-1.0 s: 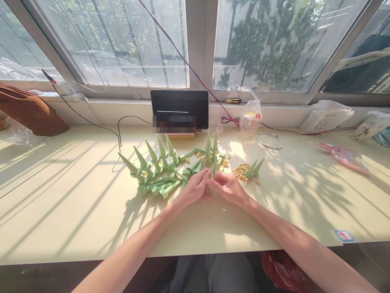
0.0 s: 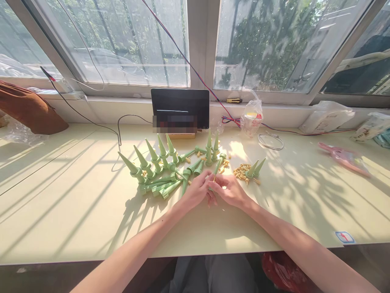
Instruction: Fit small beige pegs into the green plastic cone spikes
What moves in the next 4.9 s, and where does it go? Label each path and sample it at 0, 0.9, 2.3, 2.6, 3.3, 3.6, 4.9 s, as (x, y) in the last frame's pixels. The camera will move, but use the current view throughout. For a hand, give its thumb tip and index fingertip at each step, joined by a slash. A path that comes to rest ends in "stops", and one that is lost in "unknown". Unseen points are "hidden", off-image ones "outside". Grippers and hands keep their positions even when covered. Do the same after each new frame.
left hand: (217, 175)/(216, 184) (216, 174)/(216, 182) (213, 179)/(213, 170) (213, 184)/(214, 172) (214, 184)/(216, 182) (214, 185)/(215, 178) (221, 194)/(221, 200)
right hand: (209, 182)/(221, 192) (209, 182)/(221, 192) (215, 174)/(216, 181) (215, 174)/(218, 183) (214, 176)/(215, 179) (218, 172)/(218, 176) (230, 168)/(224, 161)

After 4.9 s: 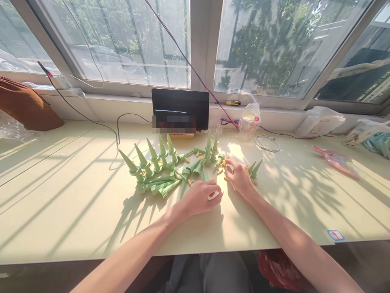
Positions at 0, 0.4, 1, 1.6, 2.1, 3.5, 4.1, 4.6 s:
small beige peg: (224, 165) (223, 166) (223, 166) (211, 169) (210, 171) (221, 165) stops
left hand: (220, 193)/(219, 200) (219, 193)/(217, 200) (218, 189)/(216, 197) (208, 171)/(211, 172) (208, 172)/(209, 176) (211, 176)/(209, 179) (212, 181)/(211, 181) (212, 181)/(210, 177)
right hand: (229, 168)/(223, 162) (227, 169)/(222, 163) (226, 168)/(222, 165) (215, 173)/(211, 171) (213, 174)/(211, 174) (223, 164)/(222, 166) stops

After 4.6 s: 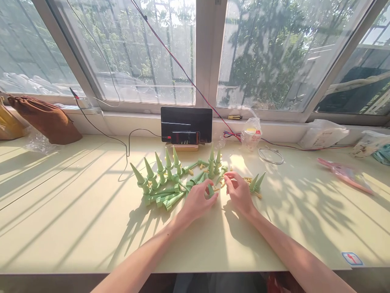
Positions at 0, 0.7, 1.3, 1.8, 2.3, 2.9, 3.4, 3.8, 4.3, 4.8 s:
green plastic cone spike: (210, 190) (208, 182) (209, 179) stops
small beige peg: (224, 178) (221, 179) (218, 183) (217, 183) stops
left hand: (216, 193)/(215, 188) (212, 186)/(212, 177) (214, 187)/(209, 172) (215, 186)/(212, 177) (215, 186)/(214, 178) (217, 187)/(216, 182) stops
right hand: (225, 177)/(224, 178) (223, 180)/(222, 181) (219, 184)/(218, 183) (219, 185)/(217, 184) (219, 183)/(218, 185) (220, 181)/(223, 194) (220, 181)/(222, 194) (220, 184)/(218, 186) (221, 180)/(226, 195) (219, 182)/(221, 196)

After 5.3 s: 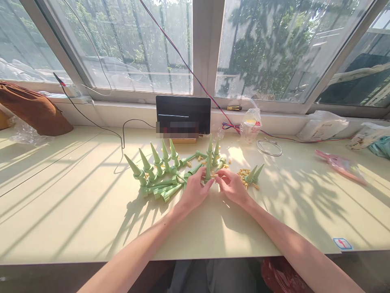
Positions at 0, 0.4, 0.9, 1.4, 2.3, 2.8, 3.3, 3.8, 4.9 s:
left hand: (214, 178)/(211, 173) (215, 180)/(214, 175) (215, 180)/(215, 175) (215, 181)/(214, 175) (217, 180)/(214, 174) (217, 180)/(215, 179) (218, 181)/(217, 180) (217, 180)/(217, 180) (218, 181)/(220, 180)
right hand: (216, 177)/(215, 178) (217, 174)/(221, 186) (217, 174)/(219, 184) (216, 175)/(219, 184) (216, 175)/(221, 186) (216, 177)/(221, 189) (217, 176)/(226, 190) (214, 179)/(217, 187) (217, 176)/(225, 190)

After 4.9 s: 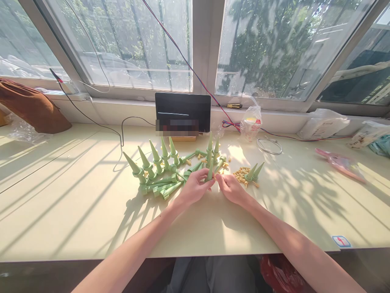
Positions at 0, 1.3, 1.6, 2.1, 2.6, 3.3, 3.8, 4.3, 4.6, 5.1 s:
right hand: (216, 175)/(224, 189) (216, 176)/(219, 188) (216, 175)/(217, 190) (217, 173)/(219, 187) (215, 177)/(217, 186) (215, 178)/(217, 187) (215, 179)/(219, 188) stops

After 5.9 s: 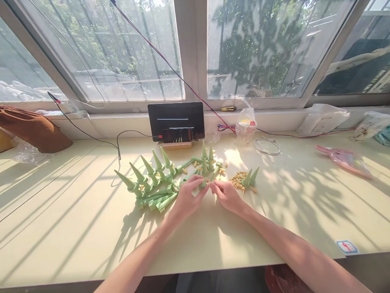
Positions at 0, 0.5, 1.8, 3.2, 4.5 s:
green plastic cone spike: (204, 182) (191, 153) hidden (190, 164) (190, 164)
left hand: (209, 186)/(212, 187) (194, 157)/(191, 163) (191, 164)/(190, 166) (193, 185)/(190, 188) (203, 182)/(201, 183)
right hand: (211, 183)/(216, 196) (211, 184)/(215, 197) (210, 185)/(215, 198) (211, 184)/(215, 197) (211, 185)/(205, 176)

